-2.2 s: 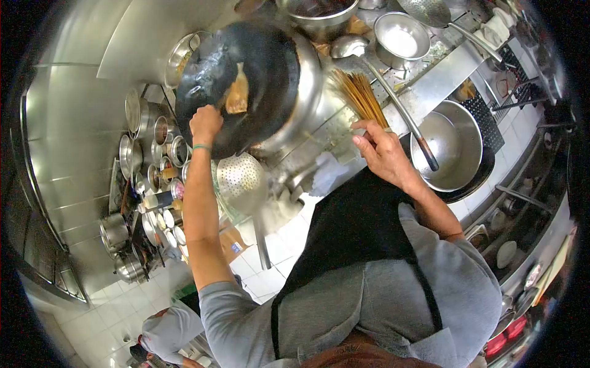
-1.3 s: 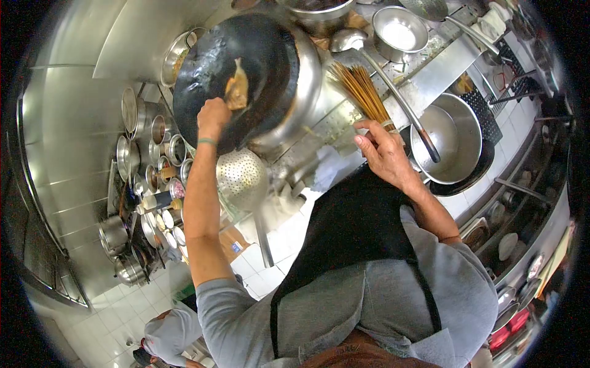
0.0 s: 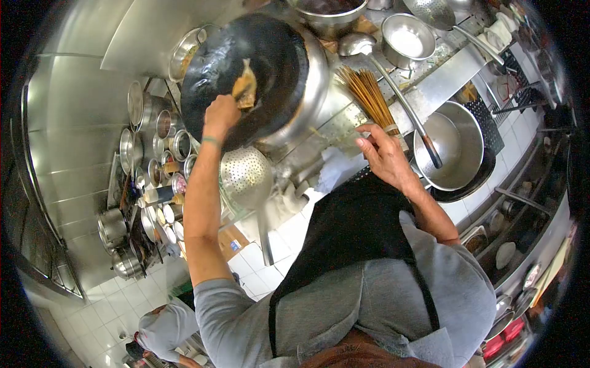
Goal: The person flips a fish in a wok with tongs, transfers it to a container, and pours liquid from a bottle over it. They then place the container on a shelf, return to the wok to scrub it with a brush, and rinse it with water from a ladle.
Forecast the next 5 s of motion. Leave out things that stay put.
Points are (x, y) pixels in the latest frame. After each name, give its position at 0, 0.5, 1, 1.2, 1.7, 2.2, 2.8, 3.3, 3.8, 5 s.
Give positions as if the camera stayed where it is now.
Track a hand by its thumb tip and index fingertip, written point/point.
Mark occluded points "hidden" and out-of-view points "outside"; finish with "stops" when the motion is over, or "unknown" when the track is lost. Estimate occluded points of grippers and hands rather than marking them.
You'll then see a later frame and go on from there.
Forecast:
left hand: (235, 108)/(228, 109) (235, 110)/(231, 110) (233, 106)/(229, 105) (234, 106)/(230, 104) (236, 109)/(232, 108) (234, 112)/(228, 113) (220, 115)/(213, 118) (220, 114)/(215, 116) (229, 118)/(225, 119) (232, 92)/(225, 94)
right hand: (359, 141)/(360, 130) (362, 142)/(363, 131) (358, 139)/(359, 129) (356, 138)/(357, 128) (357, 137)/(358, 127) (366, 141)/(367, 130) (377, 141)/(378, 131) (374, 142)/(375, 130) (371, 135)/(372, 126) (378, 128)/(378, 119)

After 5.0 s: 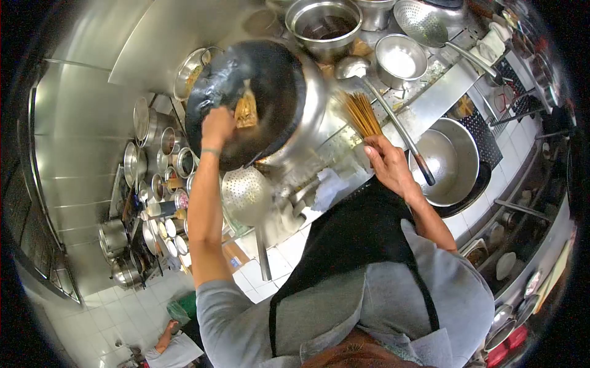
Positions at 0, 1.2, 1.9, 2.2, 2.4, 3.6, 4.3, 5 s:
golden fried fish: (246, 109) (246, 111) (246, 111) (246, 111) (238, 113) (242, 105) (243, 107) (241, 96)
metal tongs: hidden (278, 133) (237, 108) (248, 100) (241, 102) (245, 104) (249, 95) (258, 99)
left hand: (233, 115)/(227, 116) (297, 167)/(270, 154) (269, 245)/(251, 225) (259, 262)/(250, 248) (255, 262)/(246, 250) (252, 258)/(245, 247) (252, 268)/(245, 256) (247, 273)/(242, 263)
right hand: (367, 150)/(369, 141) (315, 165)/(309, 150) (258, 111)/(248, 96) (260, 84)/(247, 87) (250, 93)/(240, 90) (254, 108)/(256, 100) (259, 95)/(272, 88) (265, 93)/(276, 94)

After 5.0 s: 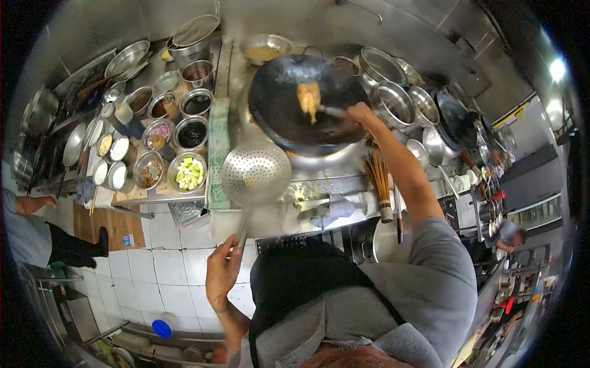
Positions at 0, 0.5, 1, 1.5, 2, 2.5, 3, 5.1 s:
golden fried fish: (309, 98) (334, 80) (346, 90) (340, 92) (251, 163) (253, 178) (252, 177) hidden
metal tongs: (333, 111) (362, 98) (375, 112) (374, 122) (305, 183) (308, 190) (300, 196) hidden
left hand: (239, 250)/(235, 237) (231, 241)/(227, 226) (250, 234)/(247, 223) (274, 250)/(269, 236) (303, 278)/(293, 265) (341, 266)/(337, 251) (330, 256)/(336, 246) unknown
right hand: (343, 113)/(348, 120) (378, 108)/(380, 110) (391, 124)/(394, 124) (393, 140)/(389, 138) (321, 190)/(324, 189) (318, 201)/(321, 192) (310, 211)/(316, 210) unknown

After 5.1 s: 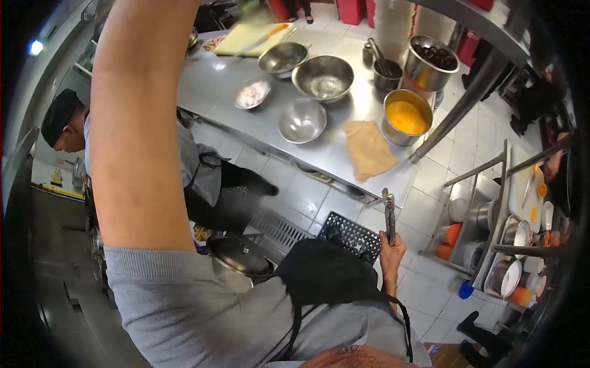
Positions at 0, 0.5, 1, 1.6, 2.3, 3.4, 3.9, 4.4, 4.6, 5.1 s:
metal tongs: hidden hidden hidden (299, 234) outside outside outside outside outside outside
white square dish: hidden hidden hidden (230, 321) outside outside outside outside stops

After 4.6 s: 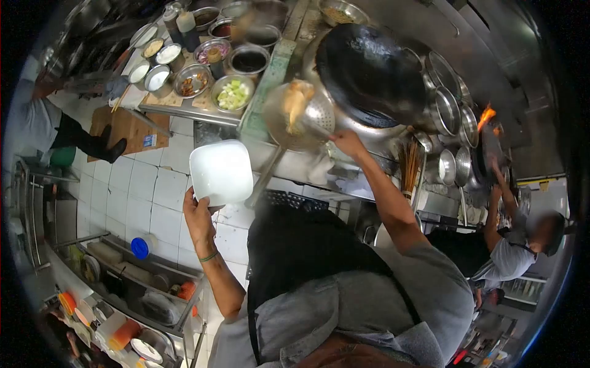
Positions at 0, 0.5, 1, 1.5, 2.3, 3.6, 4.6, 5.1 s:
golden fried fish: (297, 101) (298, 103) (300, 103) (302, 105) hidden (299, 117) (279, 134) (271, 133)
metal tongs: (318, 131) (328, 100) (344, 114) (337, 107) (364, 117) (311, 145) (342, 136) (302, 146)
white square dish: (221, 172) (220, 166) (245, 157) (252, 157) (288, 138) (245, 137) (277, 129) (276, 132)
left hand: (207, 198)/(203, 184) (205, 191)/(202, 178) (226, 178)/(222, 166) (233, 180)/(231, 166) (271, 154)/(265, 143) (227, 156)/(223, 144) (265, 150)/(266, 137) (262, 154)/(264, 138)
right hand: (330, 135)/(334, 138) (337, 115)/(345, 110) (355, 129)/(361, 126) (349, 122)/(352, 116) (377, 131)/(380, 122) (323, 149)/(321, 155) (361, 148)/(361, 134) (325, 161)/(326, 149)

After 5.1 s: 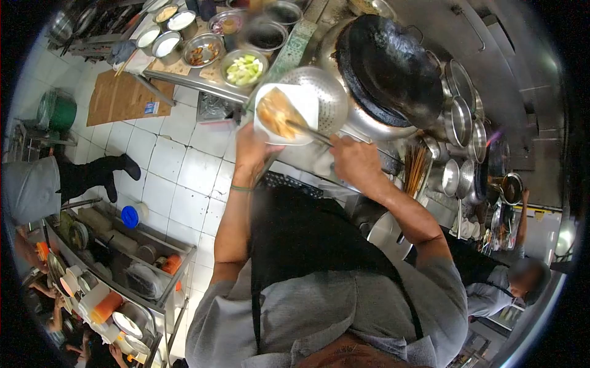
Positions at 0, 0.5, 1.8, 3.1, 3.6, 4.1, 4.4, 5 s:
golden fried fish: (280, 114) (280, 113) (216, 220) (153, 269) (153, 233) (172, 212) (172, 220) (156, 260)
metal tongs: (313, 133) (361, 129) (339, 195) hidden hidden hidden hidden hidden
white square dish: (286, 114) (283, 114) (218, 219) (153, 269) (156, 233) (174, 211) (174, 219) (155, 257)
squeeze bottle of orange sauce: (105, 308) (105, 308) (105, 308) (93, 293) (180, 221) (215, 200) (197, 207) (96, 302)
left hand: (268, 135)/(272, 119) (261, 133)/(265, 121) (216, 244)/(205, 226) (157, 284)/(148, 272) (158, 255)/(153, 239) (172, 235)/(167, 218) (172, 242)/(166, 224) (163, 276)/(154, 263)
right hand: (335, 153)/(337, 141) (371, 154)/(377, 141) (340, 187)/(335, 174) (100, 306)/(85, 290) (176, 242)/(163, 222) (204, 210)/(193, 199) (198, 223)/(185, 203) (106, 312)/(90, 301)

